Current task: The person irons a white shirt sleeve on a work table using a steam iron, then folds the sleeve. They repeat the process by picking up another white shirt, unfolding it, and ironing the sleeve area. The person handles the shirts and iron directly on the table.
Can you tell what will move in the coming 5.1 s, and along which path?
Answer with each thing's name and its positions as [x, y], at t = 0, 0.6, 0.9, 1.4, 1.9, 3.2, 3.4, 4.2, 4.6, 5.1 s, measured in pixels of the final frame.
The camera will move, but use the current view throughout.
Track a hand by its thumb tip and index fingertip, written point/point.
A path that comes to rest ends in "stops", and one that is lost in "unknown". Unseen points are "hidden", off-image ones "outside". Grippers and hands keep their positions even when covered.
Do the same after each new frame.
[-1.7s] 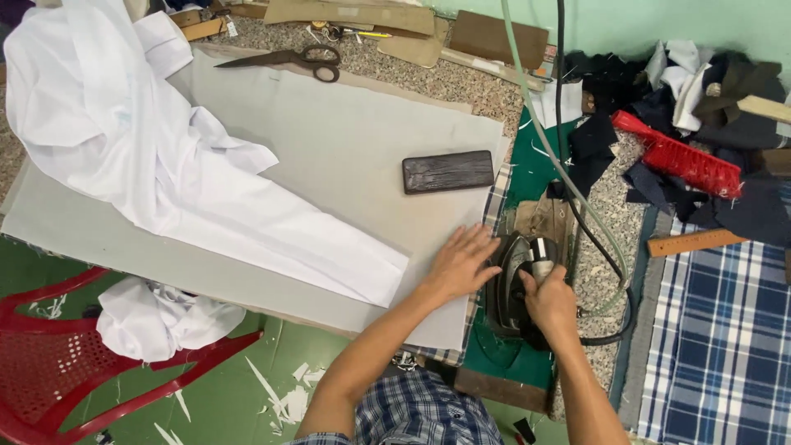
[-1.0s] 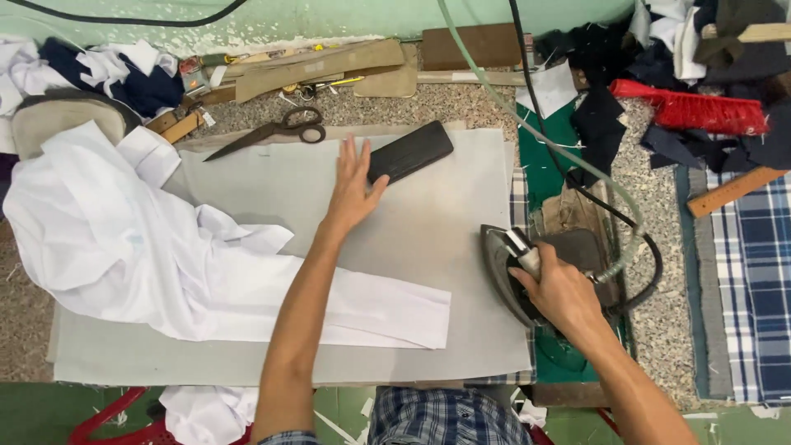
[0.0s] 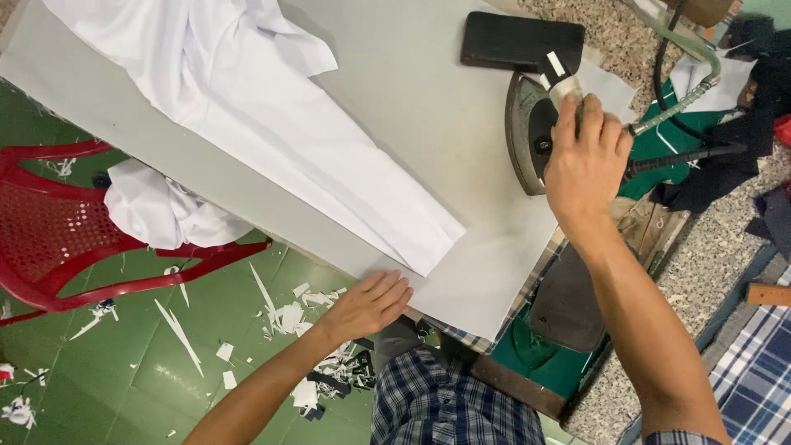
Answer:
white long-sleeved shirt: [229, 80] [229, 80] [229, 80] [229, 80] [229, 93] [237, 46] [240, 69] [254, 89] [257, 86] [250, 81]
left hand: [406, 307]/[410, 294] [414, 295]/[417, 278] [412, 297]/[418, 280] [391, 313]/[396, 294] [418, 309]/[419, 273] [400, 322]/[411, 297] [402, 317]/[409, 294] [393, 265]/[395, 245] stops
right hand: [555, 117]/[565, 97] [567, 234]/[601, 231] [453, 260]/[447, 252] [443, 242]/[437, 239] [445, 240]/[441, 244] [409, 277]/[449, 232] [409, 281]/[449, 232] [405, 286]/[454, 227] stops

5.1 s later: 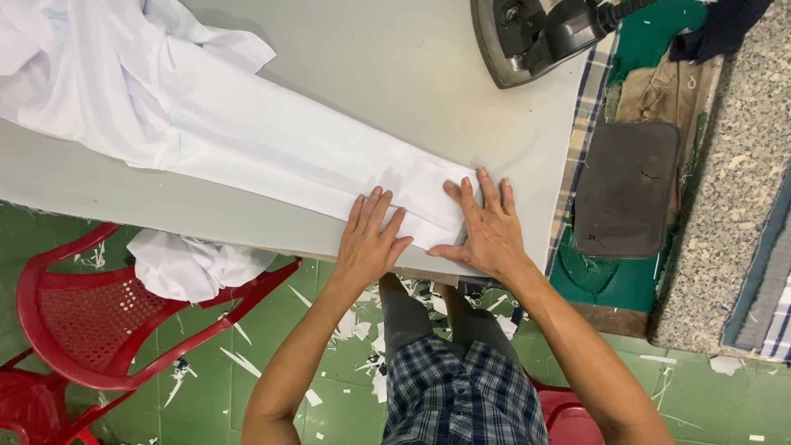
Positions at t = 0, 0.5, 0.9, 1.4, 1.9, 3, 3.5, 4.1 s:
steam iron: [531, 33] [531, 33] [531, 33] [531, 33] [531, 33] [546, 239] [515, 263] [476, 241]
left hand: [414, 238]/[404, 210] [423, 233]/[409, 213] [444, 253]/[435, 222] [447, 255]/[439, 220] [447, 255]/[438, 221] [446, 253]/[445, 223] [446, 251]/[445, 222] [410, 238]/[400, 205]
right hand: [430, 255]/[460, 175] [429, 255]/[460, 175] [431, 252]/[460, 175] [434, 254]/[460, 178] [539, 52]/outside [535, 234]/[553, 199] [493, 280]/[514, 250] [449, 257]/[470, 228]

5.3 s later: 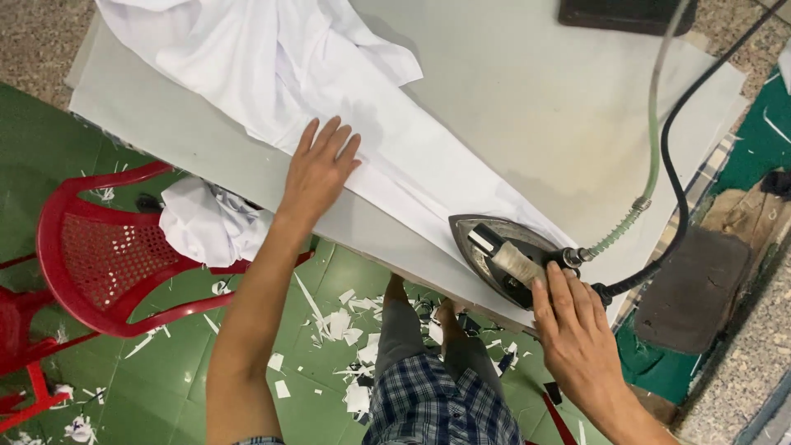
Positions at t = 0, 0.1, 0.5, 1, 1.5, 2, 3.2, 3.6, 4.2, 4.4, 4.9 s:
steam iron: [509, 257] [510, 260] [510, 256] [476, 237] [463, 224] [465, 226] [437, 204] [434, 199] [439, 202] [433, 197] [398, 172]
left hand: [359, 158]/[357, 140] [348, 149]/[349, 130] [332, 150]/[343, 96] [331, 151]/[342, 95] [330, 137]/[335, 102] [324, 136]/[331, 114] [313, 138]/[329, 96] [306, 126]/[316, 100] [296, 136]/[314, 84] [294, 138]/[313, 84] [290, 141]/[312, 85]
right hand: [542, 320]/[534, 279] [552, 313]/[532, 281] [484, 272]/[498, 234] [454, 243]/[476, 227] [450, 252]/[456, 219] [455, 248]/[460, 212] [404, 207]/[432, 190] [404, 198]/[423, 172] [404, 213]/[436, 186] [400, 203]/[431, 191] [363, 175]/[393, 159]

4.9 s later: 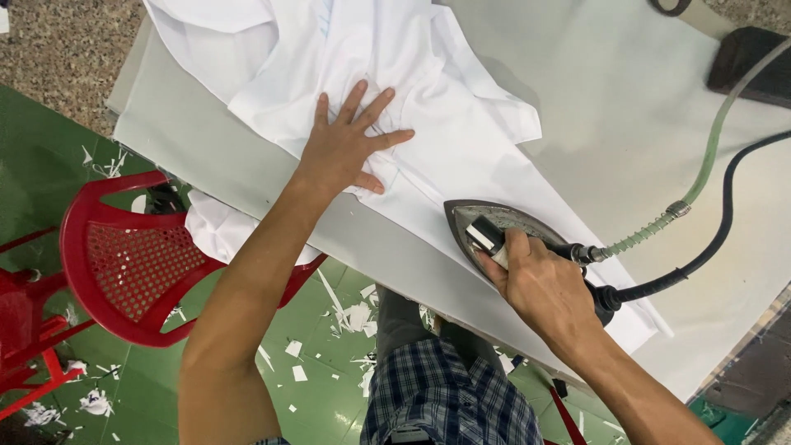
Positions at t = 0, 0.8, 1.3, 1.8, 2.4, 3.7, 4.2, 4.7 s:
steam iron: [509, 247] [555, 297] [553, 295] [554, 286] [535, 265] [503, 239] [490, 227] [461, 209]
left hand: [378, 191]/[409, 131] [457, 226]/[452, 203] [459, 250]/[452, 211] [459, 251]/[455, 208] [430, 203]/[443, 183] [388, 180]/[412, 145] stops
right hand: [480, 259]/[515, 243] [547, 331]/[566, 303] [585, 347]/[567, 322] [529, 307]/[545, 267] [508, 284]/[527, 247] [475, 247]/[497, 220] [461, 236]/[492, 217] [431, 214]/[465, 201]

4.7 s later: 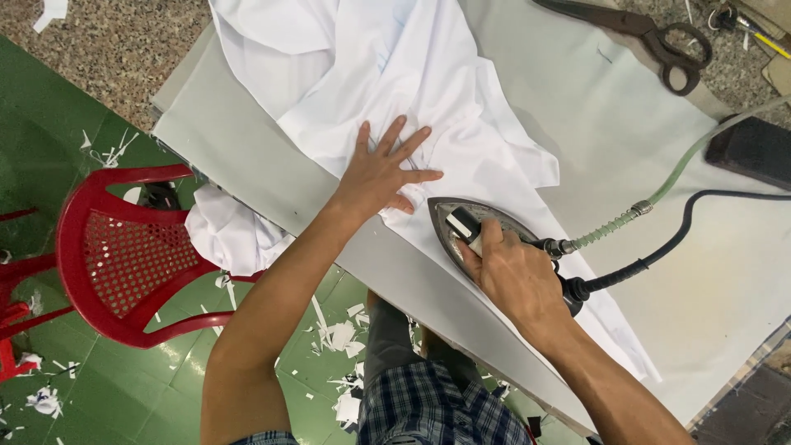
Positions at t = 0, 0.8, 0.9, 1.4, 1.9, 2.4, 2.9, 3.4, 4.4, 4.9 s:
steam iron: [488, 244] [505, 262] [521, 277] [537, 304] [528, 297] [483, 246] [483, 246] [485, 254] [535, 306] [635, 366]
left hand: [412, 210]/[439, 174] [435, 238]/[440, 198] [437, 239]/[445, 205] [435, 235]/[433, 201] [434, 231]/[433, 199] [418, 226]/[418, 200] [415, 231]/[411, 197] [413, 237]/[407, 202] [437, 245]/[445, 213] [433, 248]/[446, 217]
right hand: [460, 245]/[491, 236] [477, 261]/[505, 253] [493, 277]/[518, 265] [545, 360]/[569, 330] [507, 299]/[520, 260] [459, 242]/[485, 227] [460, 241]/[485, 232] [461, 247]/[475, 210] [507, 293]/[530, 289] [614, 353]/[640, 340]

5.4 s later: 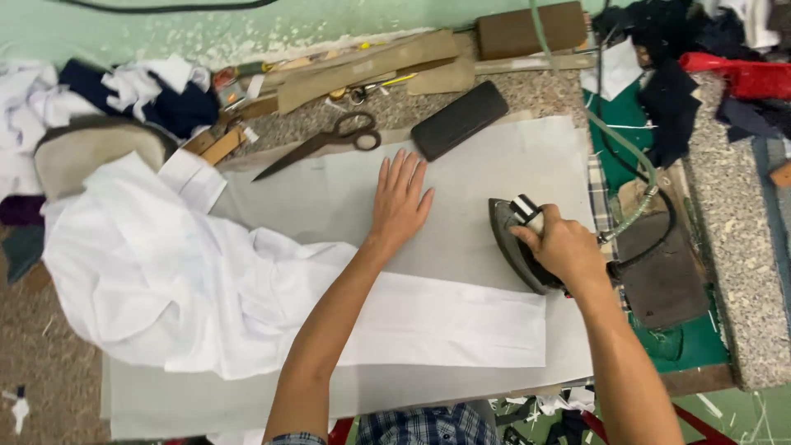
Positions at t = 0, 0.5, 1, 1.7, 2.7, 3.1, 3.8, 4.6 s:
steam iron: [534, 244] [536, 239] [538, 247] [555, 260] [558, 260] [551, 263] [389, 354] [434, 363]
black rectangular pressing block: [459, 120] [463, 124] [314, 306] [313, 347] stops
left hand: [432, 191]/[424, 164] [461, 153]/[457, 121] [327, 328]/[307, 308] [504, 350]/[475, 324] [531, 360]/[495, 330] [549, 365]/[512, 329] [555, 371]/[520, 350] [562, 367]/[525, 345]
right hand: [514, 230]/[544, 217] [516, 232]/[547, 222] [520, 237]/[554, 225] [533, 260]/[554, 230] [614, 278]/[587, 245] [534, 261]/[537, 238] [366, 373]/[368, 346] [410, 374]/[396, 342]

